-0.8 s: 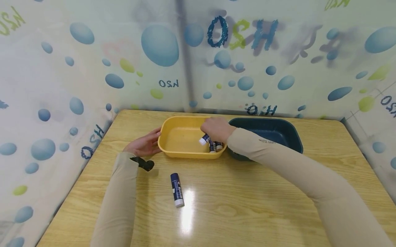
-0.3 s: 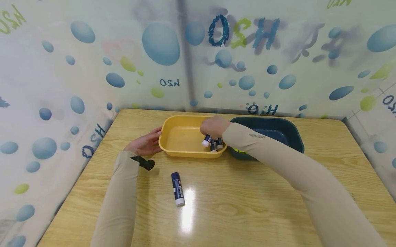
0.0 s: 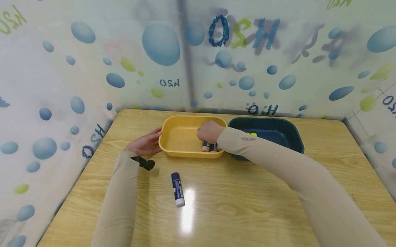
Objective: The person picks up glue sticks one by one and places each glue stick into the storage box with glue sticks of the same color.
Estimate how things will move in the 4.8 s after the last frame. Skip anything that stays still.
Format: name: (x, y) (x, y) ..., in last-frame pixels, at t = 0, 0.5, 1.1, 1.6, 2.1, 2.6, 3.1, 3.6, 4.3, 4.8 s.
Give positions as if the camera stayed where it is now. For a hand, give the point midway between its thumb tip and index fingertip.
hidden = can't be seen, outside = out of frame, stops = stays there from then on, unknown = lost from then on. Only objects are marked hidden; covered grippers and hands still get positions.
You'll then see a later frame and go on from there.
dark blue glue stick: (178, 189) (178, 189) (178, 189) (178, 189) (178, 189) (178, 189) (178, 193) (179, 192) (181, 187) (185, 184)
right hand: (203, 139) (199, 144) (194, 140) (185, 150) (180, 168) (174, 183) (169, 193) (171, 191) (176, 186) (180, 182)

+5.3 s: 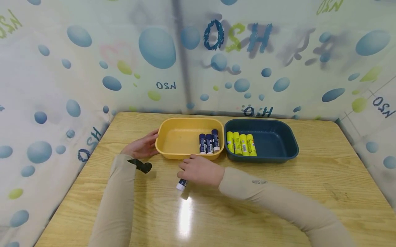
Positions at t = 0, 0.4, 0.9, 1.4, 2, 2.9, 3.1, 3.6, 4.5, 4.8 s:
dark blue glue stick: (185, 177) (186, 170) (189, 160) (190, 147) (192, 142) (195, 145) (195, 147) (194, 149) (195, 144) (196, 142)
right hand: (181, 176) (183, 170) (185, 159) (188, 149) (189, 142) (193, 147) (193, 148) (193, 147) (186, 151) (190, 154)

